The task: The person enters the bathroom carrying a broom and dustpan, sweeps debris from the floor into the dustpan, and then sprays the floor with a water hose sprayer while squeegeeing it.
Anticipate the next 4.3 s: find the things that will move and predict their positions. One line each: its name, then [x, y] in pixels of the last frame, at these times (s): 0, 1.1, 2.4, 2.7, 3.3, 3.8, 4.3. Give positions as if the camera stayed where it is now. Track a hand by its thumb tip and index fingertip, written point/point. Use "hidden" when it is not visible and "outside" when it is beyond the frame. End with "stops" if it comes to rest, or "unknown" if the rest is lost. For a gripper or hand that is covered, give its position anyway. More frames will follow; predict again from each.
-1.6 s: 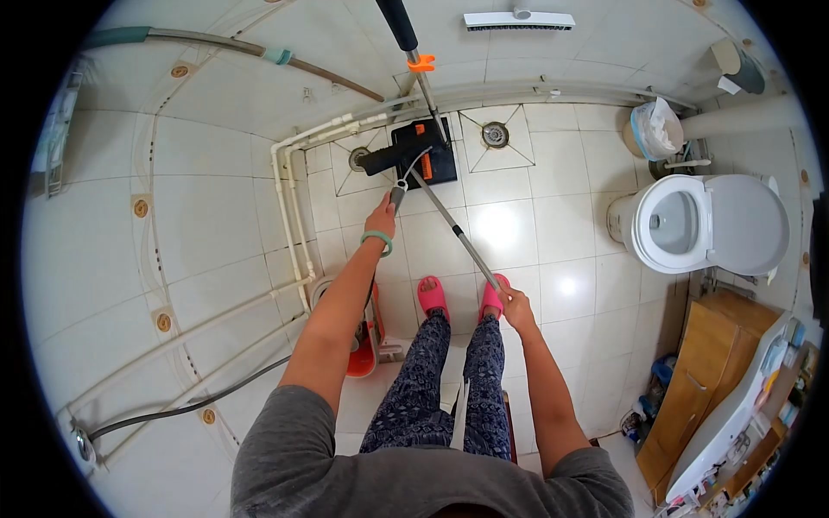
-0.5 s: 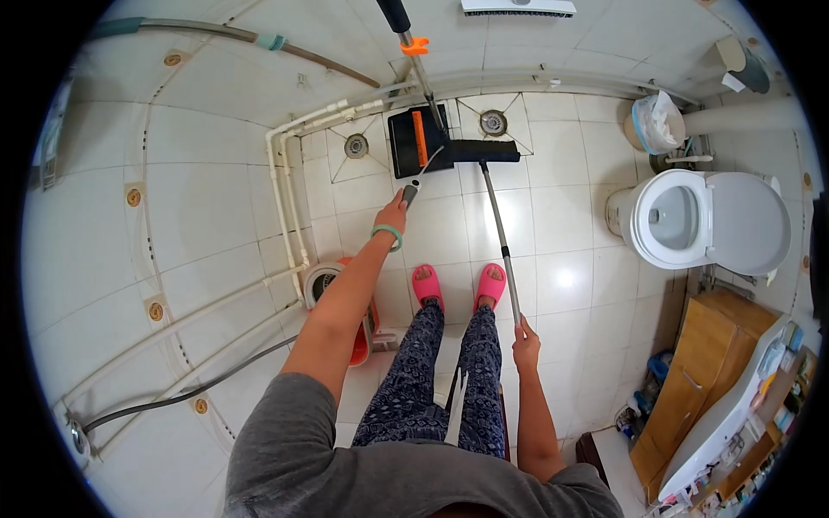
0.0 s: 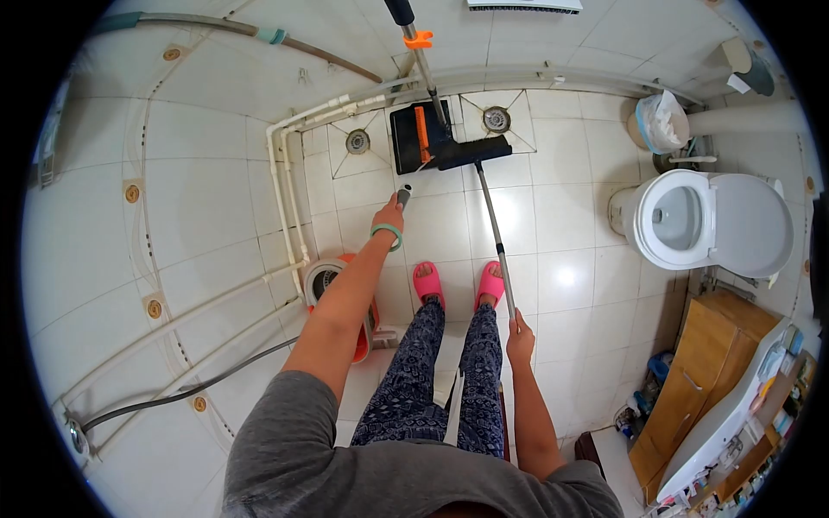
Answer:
black broom with metal handle: [492, 218] [485, 204] [498, 208] [515, 196] [490, 199] [485, 233] [409, 187]
gray hose sprayer: [403, 197] hidden [395, 192] [391, 195] [394, 204] [370, 198] [346, 209]
right hand: [514, 319]/[518, 310] [500, 302]/[504, 293] [520, 312]/[528, 304] [537, 311]/[546, 306] [518, 276]/[524, 261] [528, 339]/[533, 317] [468, 270]/[466, 250]

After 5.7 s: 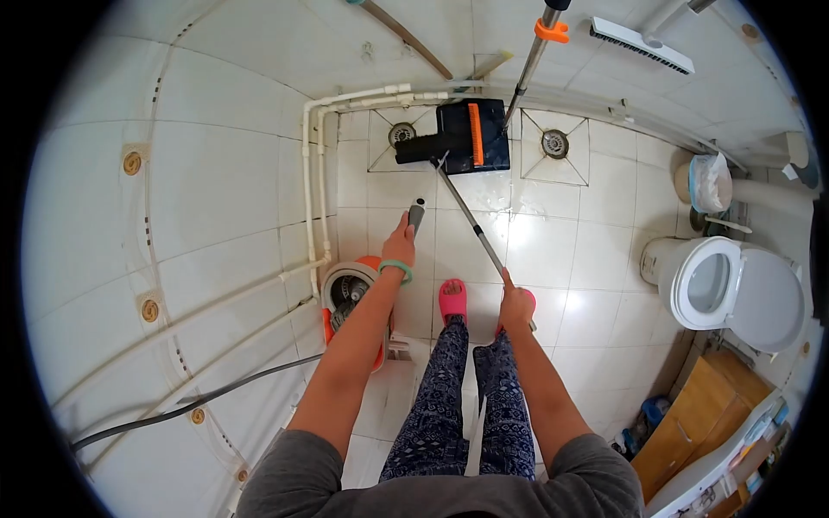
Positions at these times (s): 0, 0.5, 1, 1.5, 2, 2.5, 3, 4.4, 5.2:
black broom with metal handle: [464, 207] [472, 210] [473, 218] [472, 212] [470, 215] [471, 209] [469, 196] [469, 195] [466, 229]
gray hose sprayer: [416, 214] [420, 195] [420, 207] [421, 211] [420, 203] [418, 204] [419, 203] [422, 201] [416, 182]
left hand: [410, 227]/[405, 214] [413, 207]/[407, 192] [414, 219]/[409, 205] [416, 223]/[411, 209] [414, 215]/[409, 201] [414, 215]/[408, 202] [413, 216]/[409, 202] [415, 213]/[411, 199] [413, 194]/[406, 182]
right hand: [509, 291]/[507, 270] [512, 291]/[513, 273] [491, 304]/[495, 285] [489, 298]/[492, 279] [486, 300]/[490, 282] [489, 292]/[494, 275] [491, 275]/[495, 257] [507, 287]/[510, 263] [475, 330]/[474, 321]

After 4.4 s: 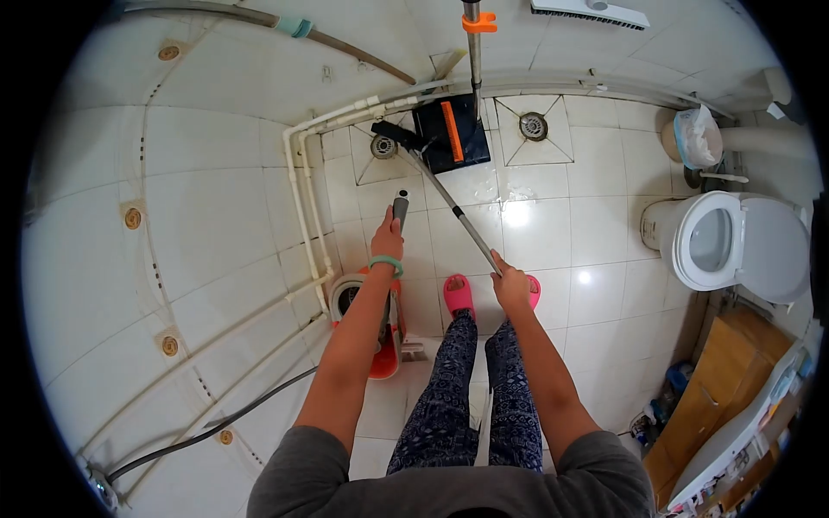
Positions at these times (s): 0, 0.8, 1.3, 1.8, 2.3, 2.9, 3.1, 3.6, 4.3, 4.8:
black broom with metal handle: [444, 194] [447, 227] [453, 211] [446, 221] [446, 215] [440, 201] [436, 205] [426, 209] [429, 220] [435, 215]
gray hose sprayer: [400, 207] [393, 191] [395, 203] [394, 206] [392, 208] [380, 197] [375, 197] [370, 203] [377, 215] [375, 216]
left hand: [396, 220]/[390, 208] [391, 203]/[384, 192] [391, 215]/[386, 202] [390, 217]/[385, 206] [388, 220]/[382, 207] [375, 210]/[370, 198] [369, 210]/[364, 196] [364, 215]/[360, 201] [369, 227]/[366, 213] [368, 229]/[365, 215]
right hand: [495, 276]/[496, 253] [470, 322]/[469, 314] [458, 289]/[456, 290] [444, 298]/[441, 299] [443, 287]/[444, 292] [443, 248]/[446, 252] [445, 263]/[447, 268] [431, 269]/[434, 282] [427, 280]/[425, 292] [423, 265]/[422, 279]

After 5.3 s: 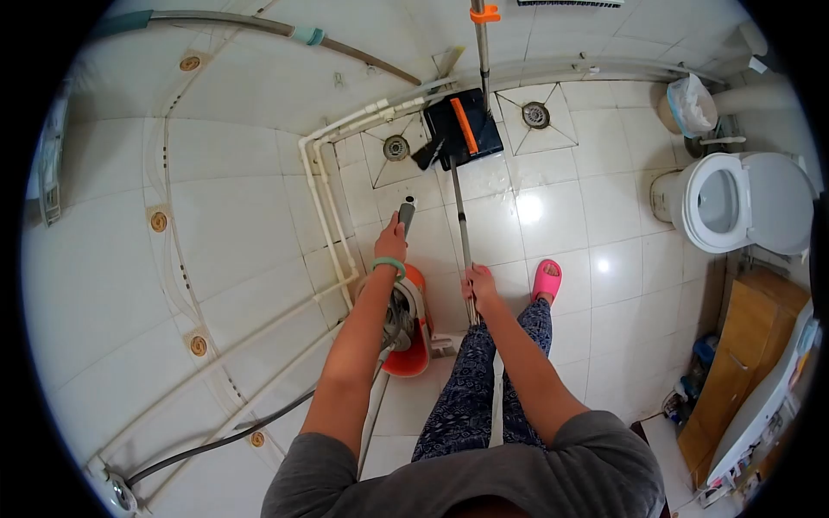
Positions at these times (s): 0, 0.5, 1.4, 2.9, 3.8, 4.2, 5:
black broom with metal handle: [460, 205] [465, 185] [447, 206] [442, 231] stops
gray hose sprayer: [405, 212] [410, 201] [376, 227] [373, 243] [375, 247] [383, 240] [392, 239]
left hand: [400, 224]/[396, 213] [404, 213]/[400, 202] [372, 236]/[367, 227] [375, 254]/[366, 245] [375, 261]/[371, 254] [383, 253]/[377, 246] [392, 247]/[384, 239]
right hand: [469, 265]/[466, 270] [483, 237]/[482, 240] [489, 277]/[488, 266] [497, 293]/[496, 274] [498, 296]/[499, 274] [500, 295]/[499, 274] [502, 289]/[500, 272]

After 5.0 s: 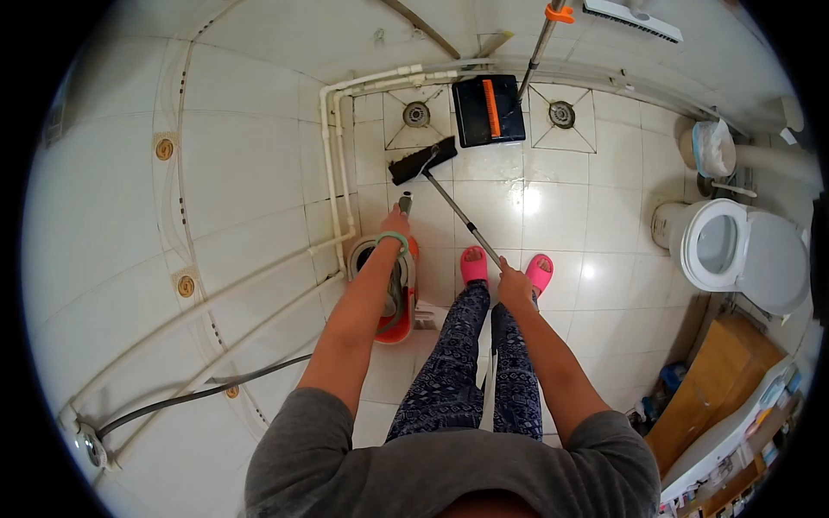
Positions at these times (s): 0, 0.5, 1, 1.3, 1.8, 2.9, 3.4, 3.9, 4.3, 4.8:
gray hose sprayer: [404, 205] [377, 213] [378, 209] [369, 205] [407, 201] [415, 191] [413, 200] [396, 215] [387, 223] [385, 224]
left hand: [403, 212]/[395, 203] [377, 229]/[373, 224] [376, 222]/[372, 216] [366, 217]/[359, 206] [403, 210]/[396, 200] [411, 202]/[402, 190] [412, 208]/[403, 198] [393, 234]/[393, 221] [385, 239]/[380, 242] [384, 248]/[378, 242]
right hand: [503, 275]/[504, 258] [503, 277]/[505, 260] [500, 283]/[502, 268] [493, 283]/[488, 288] [501, 280]/[501, 271] [504, 284]/[501, 278] [503, 288]/[499, 284] stops

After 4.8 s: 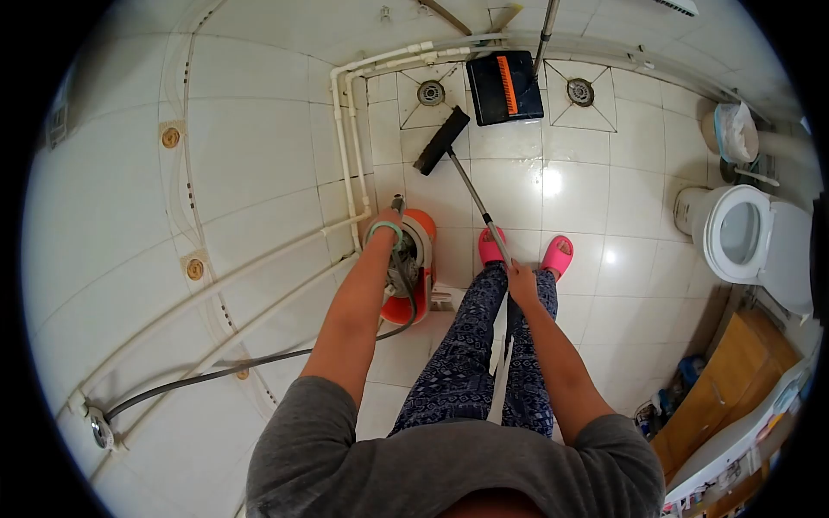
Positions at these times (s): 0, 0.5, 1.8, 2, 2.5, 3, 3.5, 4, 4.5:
black broom with metal handle: [473, 193] [479, 201] [473, 210] [467, 211] stops
gray hose sprayer: [398, 203] [414, 190] [396, 214] [384, 225] [379, 229] [388, 223] stops
left hand: [396, 228]/[390, 221] [406, 198]/[401, 187] [395, 239]/[391, 232] [387, 246]/[383, 244] [378, 237]/[383, 245] [383, 232]/[386, 230] [386, 232]/[389, 237] [381, 229]/[384, 239] [385, 238]/[388, 239]
right hand: [513, 267]/[511, 265] [516, 268]/[515, 264] [512, 292]/[514, 295] [513, 293]/[517, 285] [513, 299]/[523, 304] [506, 289]/[515, 298] [510, 288]/[516, 295] stops

